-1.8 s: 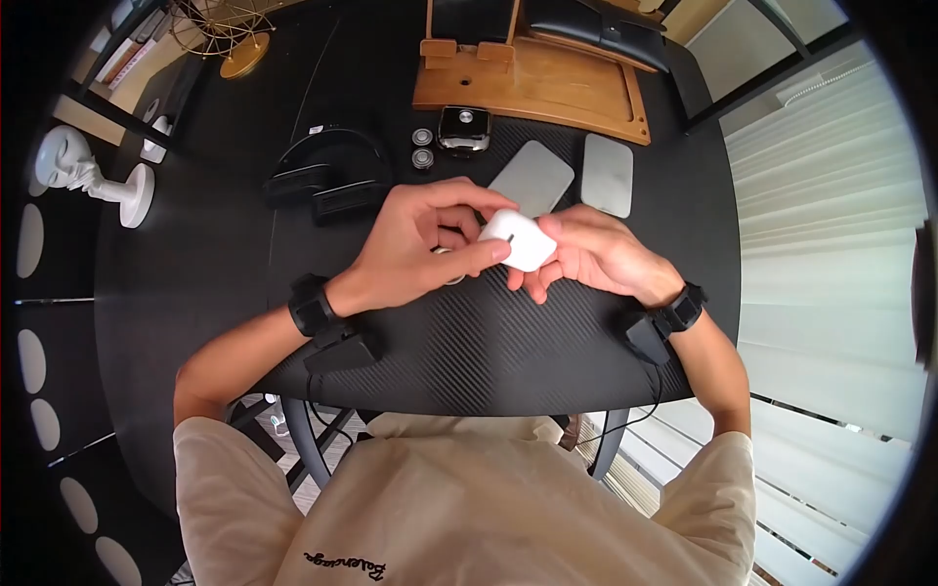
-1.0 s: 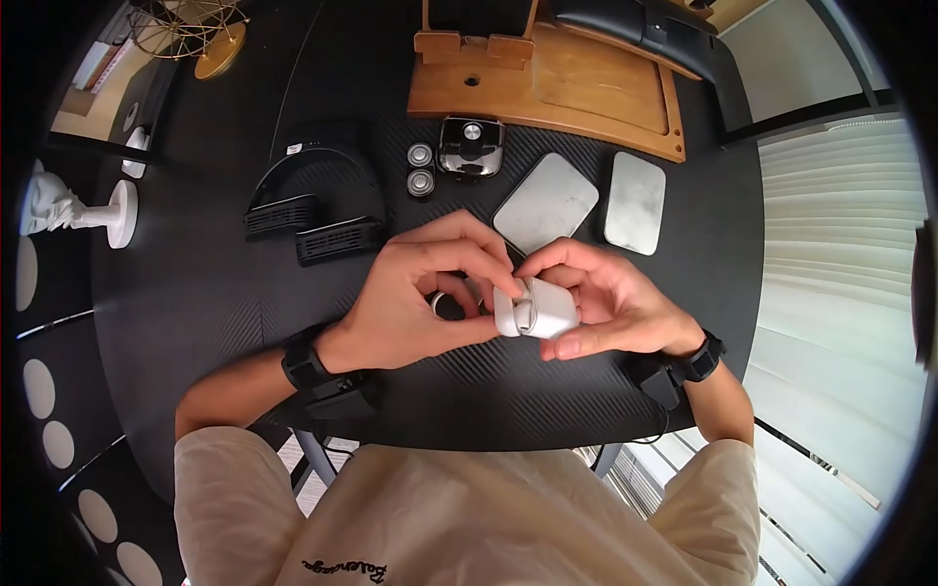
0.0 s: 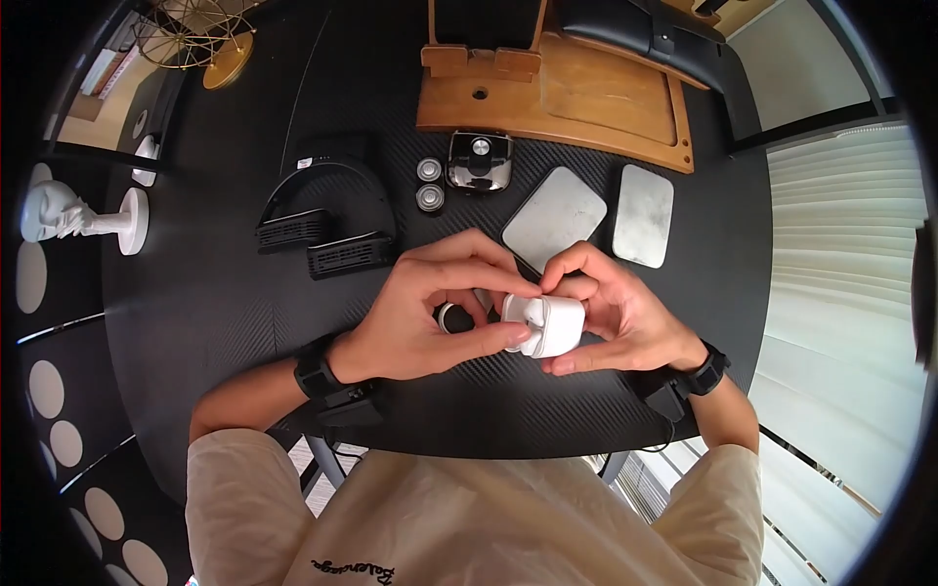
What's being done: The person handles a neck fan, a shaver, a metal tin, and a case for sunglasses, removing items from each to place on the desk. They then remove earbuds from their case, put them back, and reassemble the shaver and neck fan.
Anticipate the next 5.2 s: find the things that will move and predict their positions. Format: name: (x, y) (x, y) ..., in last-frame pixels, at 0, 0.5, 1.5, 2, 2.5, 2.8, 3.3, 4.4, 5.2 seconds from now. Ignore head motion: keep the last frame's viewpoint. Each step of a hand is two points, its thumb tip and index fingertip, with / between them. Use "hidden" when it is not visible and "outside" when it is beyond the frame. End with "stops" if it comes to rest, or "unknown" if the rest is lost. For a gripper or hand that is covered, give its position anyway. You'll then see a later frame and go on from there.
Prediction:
white earbud charging case: (551, 325) (549, 329) (549, 324) (552, 318) (556, 309) (556, 311) (566, 325) (558, 296) (562, 303)
white earbud: (533, 312) (530, 314) (524, 317) (519, 317) (523, 304) (522, 307) (509, 285) (436, 238) (436, 238)
white earbud: (527, 340) (527, 340) (527, 340) (527, 340) (527, 340) (527, 340) (527, 340) (532, 311) (490, 216)
left hand: (512, 331)/(532, 287) (514, 339)/(531, 301) (502, 325)/(522, 301) (518, 341)/(519, 300) (513, 328)/(524, 286) (513, 329)/(521, 290) (500, 299)/(504, 266) (515, 336)/(533, 289) (486, 262)/(476, 217)
right hand: (555, 369)/(541, 287) (555, 376)/(537, 301) (558, 362)/(537, 294) (553, 350)/(539, 293) (557, 342)/(550, 287) (556, 343)/(547, 288) (572, 364)/(559, 298) (560, 338)/(557, 266) (565, 344)/(557, 270)

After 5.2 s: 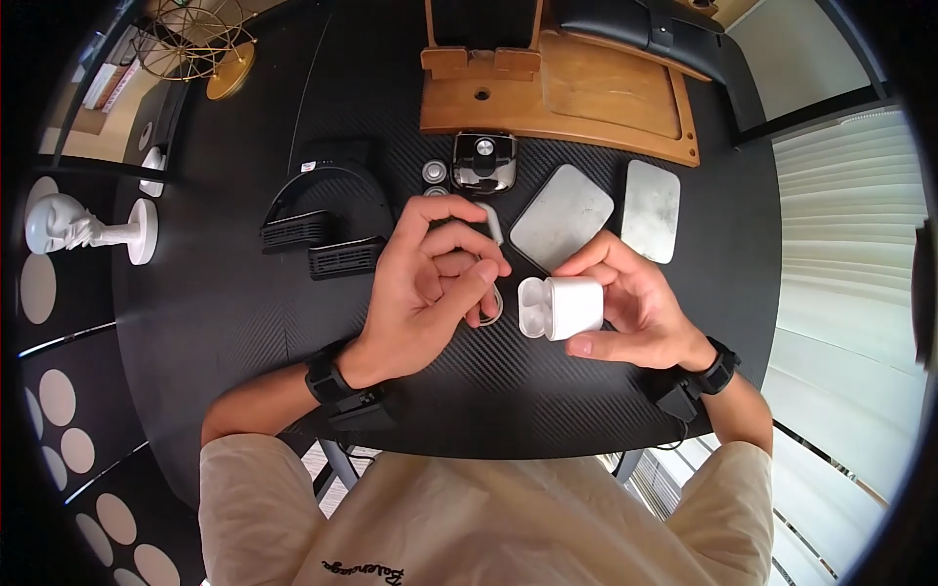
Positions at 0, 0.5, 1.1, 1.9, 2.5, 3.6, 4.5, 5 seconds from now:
white earbud charging case: (566, 308) (561, 294) (546, 307) (545, 310) stops
white earbud: (491, 221) hidden hidden (480, 248) (480, 248) (480, 248) hidden hidden
black leather sunglasses case: (642, 32) (642, 32) (642, 32) (642, 32) (640, 17) (639, 34) (471, 276) (514, 250)
left hand: (488, 267)/(477, 221) (517, 313)/(515, 273) (490, 274)/(495, 260) (508, 355)/(444, 365) (520, 357)/(479, 367) (512, 353)/(496, 361) (473, 350)/(506, 240) (510, 352)/(505, 234)
right hand: (569, 349)/(560, 274) (568, 342)/(559, 261) (567, 335)/(557, 277) (571, 328)/(603, 314) (686, 62)/(693, 13) (685, 110)/(690, 78) (547, 347)/(548, 245) (524, 378)/(538, 245)

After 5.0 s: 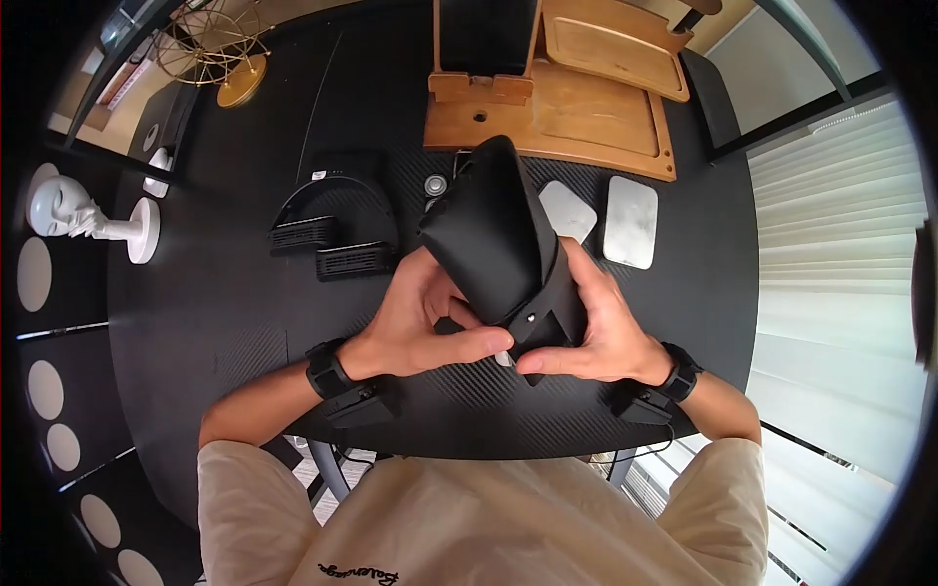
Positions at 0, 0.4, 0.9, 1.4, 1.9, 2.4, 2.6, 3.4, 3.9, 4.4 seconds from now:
black leather sunglasses case: (503, 252) (507, 245) (501, 247) (506, 251) (491, 260) (488, 277) (499, 292) (484, 273) (482, 271) (492, 269)
black sunglasses: hidden hidden hidden hidden hidden hidden (536, 305) hidden hidden (556, 297)
left hand: (501, 340)/(497, 235) (500, 324)/(494, 214) (474, 312)/(492, 239) (496, 315)/(503, 255) (508, 320)/(498, 239) (490, 337)/(499, 278) (506, 371)/(518, 330) (487, 313)/(500, 255) (497, 327)/(503, 265) (495, 344)/(509, 271)
right hand: (513, 367)/(525, 247) (520, 336)/(537, 213) (520, 362)/(531, 222) (523, 338)/(538, 216) (525, 342)/(528, 226) (609, 242)/(556, 238) (615, 230)/(558, 232) (577, 284)/(534, 273) (544, 313)/(530, 287) (543, 334)/(542, 290)

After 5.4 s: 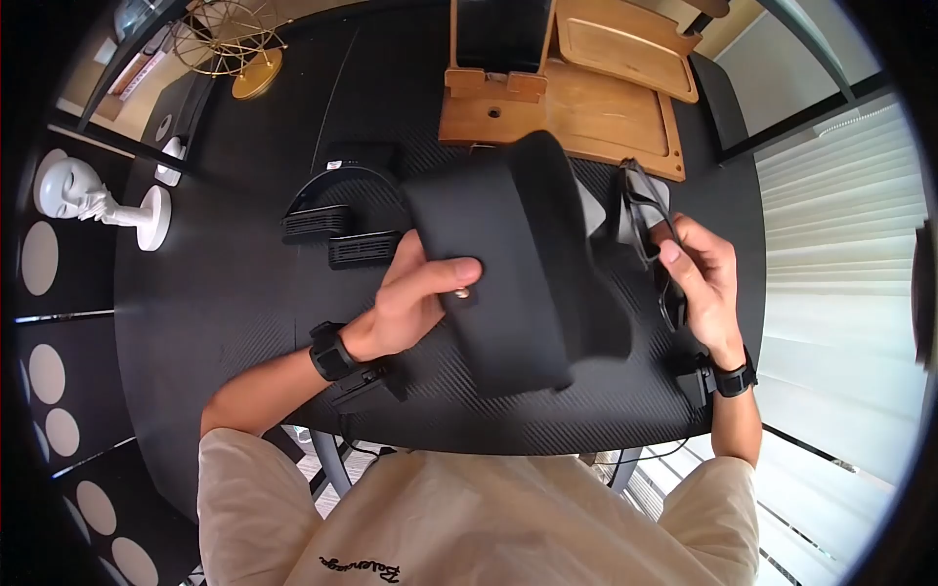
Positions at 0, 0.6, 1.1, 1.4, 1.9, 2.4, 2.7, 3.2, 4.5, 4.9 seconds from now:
black leather sunglasses case: (498, 268) (481, 292) (459, 314) (383, 375) (381, 357) (403, 347) (407, 353) (416, 339) (415, 327) (402, 345)
black sunglasses: (652, 246) (629, 337) (622, 320) (621, 317) (618, 316) (622, 314) (619, 327) (613, 325) (615, 278) (628, 277)
left hand: (472, 267)/(502, 236) (447, 273)/(484, 246) (427, 298)/(466, 257) (370, 369)/(368, 358) (373, 351)/(346, 337) (393, 346)/(368, 310) (388, 336)/(378, 302) (413, 380)/(420, 335) (405, 370)/(430, 352) (410, 321)/(425, 310)
right hand: (657, 245)/(659, 260) (623, 332)/(623, 323) (630, 306)/(628, 298) (625, 305)/(625, 292) (623, 302)/(622, 291) (630, 293)/(632, 288) (632, 322)/(642, 297) (622, 360)/(625, 316) (633, 308)/(627, 265) (643, 288)/(648, 250)

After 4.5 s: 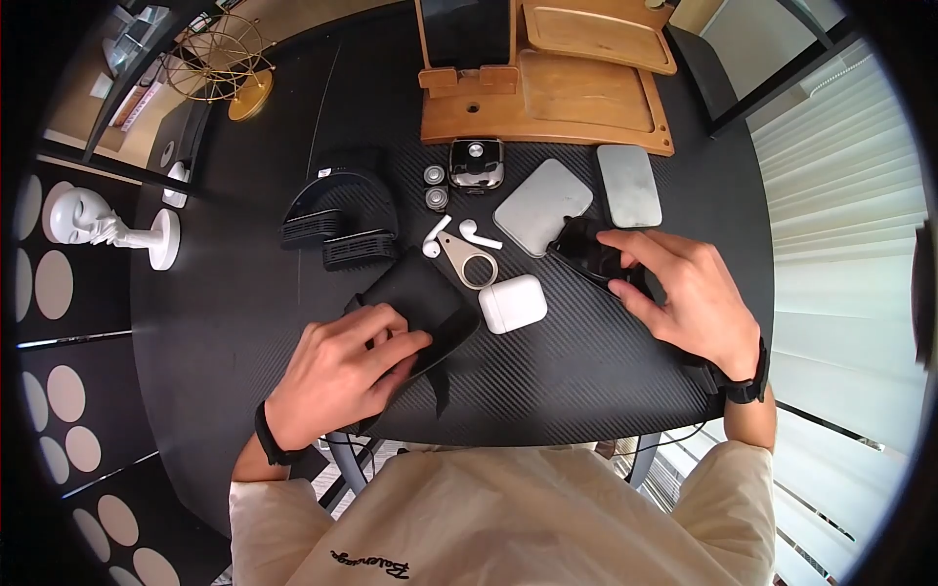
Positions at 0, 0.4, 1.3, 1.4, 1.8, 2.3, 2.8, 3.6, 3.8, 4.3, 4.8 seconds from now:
black leather sunglasses case: (410, 322) (393, 346) stops
black smartphone: (466, 32) (466, 32) (466, 32) (466, 32) outside outside outside (548, 142) (537, 151) (539, 200) (530, 330)
left hand: (399, 363)/(419, 343) (393, 313)/(406, 301) (505, 108)/(512, 103) (480, 80)/(485, 69) (450, 68)/(420, 14) (454, 72)/(421, 10) (439, 46)/outside (512, 144)/(525, 139) (506, 151)/(517, 153) (502, 191)/(432, 223) (474, 100)/(490, 130)
right hand: (624, 288)/(612, 243) (630, 265)/(631, 226) (617, 48)/(613, 43) (577, 41)/(577, 34) (510, 21)/(520, 8) (499, 15)/(509, 16) outside (642, 93)/(486, 130) (632, 102)/(482, 138) (631, 134)/(469, 206) (577, 276)/(483, 359)

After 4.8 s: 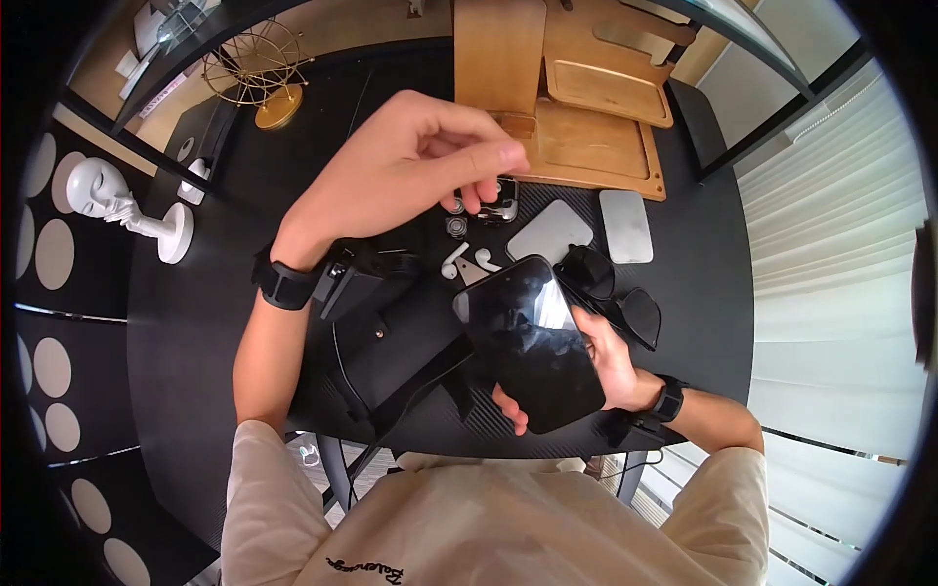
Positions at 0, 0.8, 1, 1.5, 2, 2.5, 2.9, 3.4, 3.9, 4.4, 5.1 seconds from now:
black smartphone: (533, 343) (544, 327) (541, 330) (531, 358) (615, 265) (688, 266) (667, 286) (658, 311) (658, 311) (658, 311) hidden
silver metal tin half: (550, 234) (550, 234) (550, 234) (550, 234) (550, 234) (550, 234) (550, 234) (550, 234) (536, 250) (624, 186) (602, 212)
left hand: (511, 150)/(517, 173) (531, 264)/(520, 247) (524, 310)/(484, 279) (476, 298)/(513, 281) (487, 197)/(503, 186) (509, 229)/(522, 212) (507, 228)/(522, 208) (502, 226)/(521, 206) (502, 229)/(526, 210) (508, 243)/(529, 224) (510, 242)/(523, 223)
right hand: (575, 299)/(491, 366) (584, 282)/(498, 340) (585, 282)/(489, 343) (565, 387)/(508, 377) (645, 334)/(592, 288) (699, 266)/(711, 285) (680, 295)/(706, 300) (628, 242)/(617, 205) (586, 237)/(541, 214) (646, 229)/(655, 178) (586, 246)/(621, 184)

